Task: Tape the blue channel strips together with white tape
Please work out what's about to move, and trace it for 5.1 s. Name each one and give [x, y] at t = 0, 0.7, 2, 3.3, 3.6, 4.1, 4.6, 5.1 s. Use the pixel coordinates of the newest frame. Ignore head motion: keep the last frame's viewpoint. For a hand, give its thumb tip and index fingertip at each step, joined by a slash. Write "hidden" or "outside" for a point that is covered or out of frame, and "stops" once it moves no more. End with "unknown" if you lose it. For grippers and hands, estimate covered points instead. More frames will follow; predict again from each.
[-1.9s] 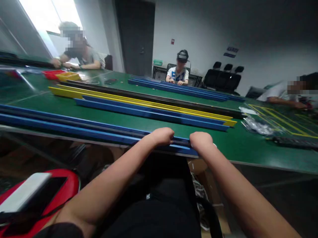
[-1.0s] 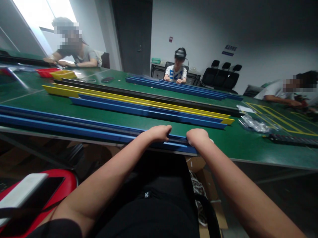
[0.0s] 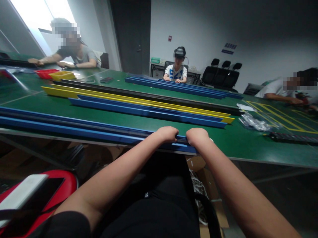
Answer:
long blue channel strip: [99, 132] [97, 131] [100, 132] [92, 130] [92, 131] [91, 131] [86, 132] [76, 128]
white tape roll: [211, 140] hidden [207, 145] [203, 143] [199, 140] [196, 136] [192, 131] [196, 131]
left hand: [176, 141]/[176, 138] [174, 140]/[172, 138] [185, 142]/[182, 139] [184, 141]/[182, 139] [184, 141]/[182, 139] [184, 142]/[183, 139] [185, 142]/[184, 138] [175, 137]/[171, 136]
right hand: [191, 140]/[190, 139] [183, 139]/[183, 139] [187, 142]/[187, 141] [196, 145]/[197, 140] [198, 144]/[196, 139] [194, 134]/[197, 139] [188, 130]/[191, 131] [181, 141]/[179, 134]

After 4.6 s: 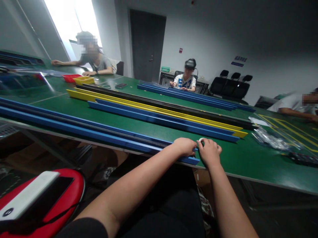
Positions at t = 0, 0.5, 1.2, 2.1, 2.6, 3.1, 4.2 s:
long blue channel strip: [102, 135] [95, 131] [97, 130] [114, 124] [110, 59] [221, 37] [236, 158]
left hand: [196, 155]/[194, 150] [187, 148]/[182, 146] [185, 163]/[186, 167] [126, 127]/[138, 123] [138, 91]/[147, 98] [183, 100]/[179, 105] [190, 148]/[186, 148]
right hand: [198, 142]/[201, 142] [192, 153]/[190, 145] [183, 154]/[184, 139] [191, 169]/[197, 157] [163, 176]/[171, 162] [195, 154]/[193, 139] [200, 158]/[202, 142]

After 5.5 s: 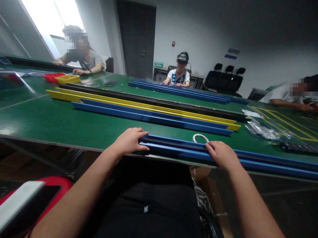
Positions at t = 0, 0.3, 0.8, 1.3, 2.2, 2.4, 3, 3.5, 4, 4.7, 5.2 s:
long blue channel strip: [241, 159] [241, 159] [241, 157] [234, 154] [226, 153] stops
left hand: [148, 148]/[149, 134] [159, 152]/[159, 136] [162, 145]/[163, 132] [161, 147]/[160, 133] [161, 149]/[161, 143] stops
right hand: [206, 146]/[207, 148] [171, 141]/[173, 142] [193, 138]/[192, 142] [189, 138]/[188, 142] stops

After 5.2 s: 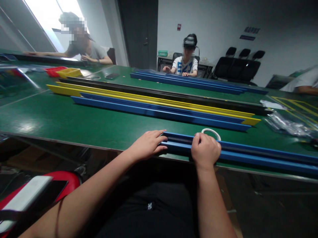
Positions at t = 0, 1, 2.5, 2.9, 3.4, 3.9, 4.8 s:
long blue channel strip: [246, 155] [246, 154] [243, 155] [243, 156] [252, 158] [252, 162] [254, 164]
left hand: [166, 148]/[167, 141] [166, 148]/[169, 137] [166, 148]/[169, 140] [165, 147]/[169, 139] [163, 141]/[169, 140] [164, 140]/[169, 142] [172, 141]/[171, 142]

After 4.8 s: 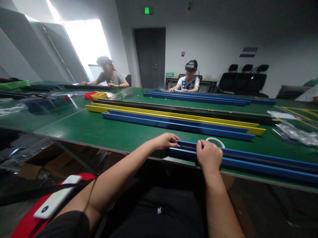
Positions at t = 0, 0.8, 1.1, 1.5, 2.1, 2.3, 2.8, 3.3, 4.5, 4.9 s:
long blue channel strip: [251, 165] [260, 165] [259, 166] [243, 165] [233, 160] [231, 160] [224, 160] [204, 158] [195, 156] [174, 151]
white tape backing strip: [178, 145] [219, 137] [219, 144] [206, 151] [216, 149] [219, 150] [212, 149] [203, 150] [209, 155] [213, 151]
left hand: [179, 146]/[178, 147] [208, 156]/[198, 144] [200, 160]/[189, 147] [160, 150]/[159, 137] [192, 158]/[186, 143] [214, 162]/[202, 149] [202, 162]/[195, 148] [159, 154]/[160, 139] [203, 166]/[193, 150] [164, 153]/[164, 138]
right hand: [201, 142]/[200, 144] [219, 139]/[214, 143] [218, 145]/[217, 149] [208, 156]/[209, 158] [225, 139]/[223, 149] [217, 144]/[224, 152] [208, 152]/[210, 151] [205, 154]/[205, 156] [211, 159]/[206, 157] [220, 151]/[216, 154]

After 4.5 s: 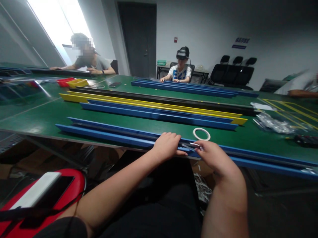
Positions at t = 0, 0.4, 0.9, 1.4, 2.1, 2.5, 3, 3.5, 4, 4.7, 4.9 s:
long blue channel strip: [181, 147] [160, 143] [160, 142] [149, 139] [124, 136] [125, 136] [121, 136] [105, 132] stops
white tape backing strip: [194, 145] [197, 141] [202, 149] [198, 142] [195, 151] [194, 148] [212, 147] [202, 153] [216, 138] [218, 149] [218, 152]
left hand: [188, 156]/[179, 141] [150, 145]/[150, 130] [170, 148]/[164, 136] [187, 153]/[178, 139] [147, 146]/[146, 131] [167, 151]/[166, 135] [178, 155]/[177, 138] [161, 149]/[161, 133] [183, 154]/[179, 138] stops
right hand: [196, 149]/[191, 147] [204, 141]/[200, 144] [204, 137]/[201, 135] [199, 143]/[197, 144] [191, 148]/[191, 146] [194, 147]/[195, 150] [206, 135]/[210, 143] [198, 151]/[196, 149] [215, 136]/[209, 133] unknown

